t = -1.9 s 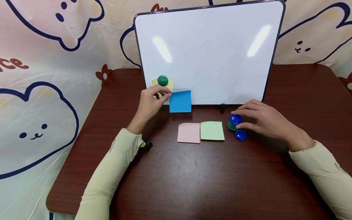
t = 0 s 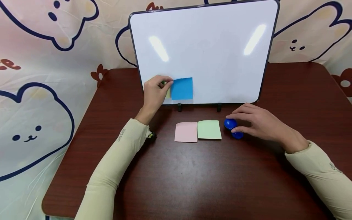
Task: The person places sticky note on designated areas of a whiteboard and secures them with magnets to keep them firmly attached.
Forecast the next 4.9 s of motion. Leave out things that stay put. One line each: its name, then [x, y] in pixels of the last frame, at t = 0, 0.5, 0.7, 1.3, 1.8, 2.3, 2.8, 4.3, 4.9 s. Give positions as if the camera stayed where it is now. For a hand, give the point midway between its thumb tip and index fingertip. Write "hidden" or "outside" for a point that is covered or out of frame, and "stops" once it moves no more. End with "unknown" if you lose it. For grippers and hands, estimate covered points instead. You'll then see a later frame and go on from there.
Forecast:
round blue magnet: [230, 124] [229, 122] [228, 123] [228, 123] [228, 123] [223, 116] [219, 112] [204, 97] [198, 90]
right hand: [227, 125] [226, 124] [225, 125] [224, 125] [224, 125] [220, 118] [216, 115] [201, 99] [194, 93]

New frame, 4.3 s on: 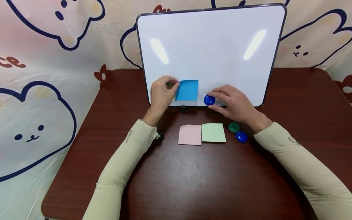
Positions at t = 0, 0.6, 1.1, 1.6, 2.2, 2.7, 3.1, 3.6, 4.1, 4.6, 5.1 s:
round blue magnet: [210, 100] [203, 93] [198, 89] [193, 87] [190, 85] stops
left hand: [175, 81] [175, 82] [175, 82] [175, 82] [175, 82] [175, 82] [175, 82] [175, 82] [175, 82] [180, 90] [182, 101]
right hand: [206, 102] [200, 95] [194, 91] [189, 88] [185, 86] [184, 86] [184, 84] [184, 84] [190, 89] [203, 98] [214, 110]

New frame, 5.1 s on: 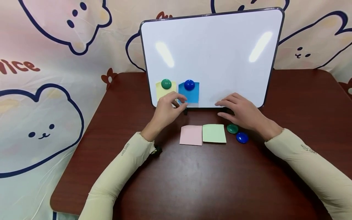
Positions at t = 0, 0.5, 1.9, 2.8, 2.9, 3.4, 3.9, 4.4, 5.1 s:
pink sticky note: [191, 135] [191, 135] [191, 135] [189, 136] [185, 137] [186, 133] [186, 129] [188, 122] [194, 114]
left hand: [183, 102] [178, 115] [180, 127] [180, 125] [179, 124] [178, 122] [177, 119] [178, 112] [184, 106]
right hand: [214, 111] [225, 123] [230, 127] [227, 127] [227, 126] [227, 126] [229, 126] [232, 129] [234, 130]

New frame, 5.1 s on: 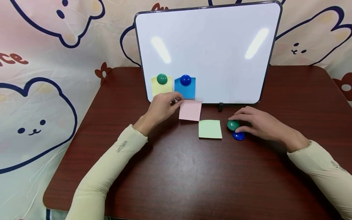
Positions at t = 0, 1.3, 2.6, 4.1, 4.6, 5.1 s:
pink sticky note: [190, 110] [199, 100] [205, 92] [210, 89] stops
left hand: [180, 102] [187, 91] [191, 85] [197, 82] stops

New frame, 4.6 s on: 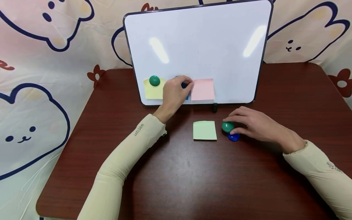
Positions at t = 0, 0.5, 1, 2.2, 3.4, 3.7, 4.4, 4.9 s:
round green magnet: [228, 126] [228, 124] [228, 118] [225, 107] [219, 99] [217, 99] [215, 94] [211, 91]
right hand: [225, 128] [225, 125] [226, 120] [223, 109] [216, 101] [215, 101] [212, 95] [208, 91]

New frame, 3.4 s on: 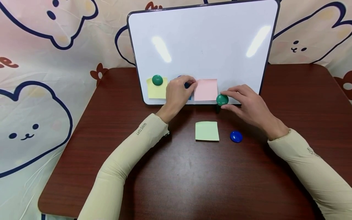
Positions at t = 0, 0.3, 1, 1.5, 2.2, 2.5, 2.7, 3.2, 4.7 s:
round green magnet: [222, 100] [221, 99] [219, 94] [215, 91] [211, 87] [210, 85] [208, 84] [206, 82] [205, 81]
right hand: [219, 102] [218, 101] [216, 96] [212, 92] [208, 88] [206, 86] [205, 85] [202, 82] [206, 91]

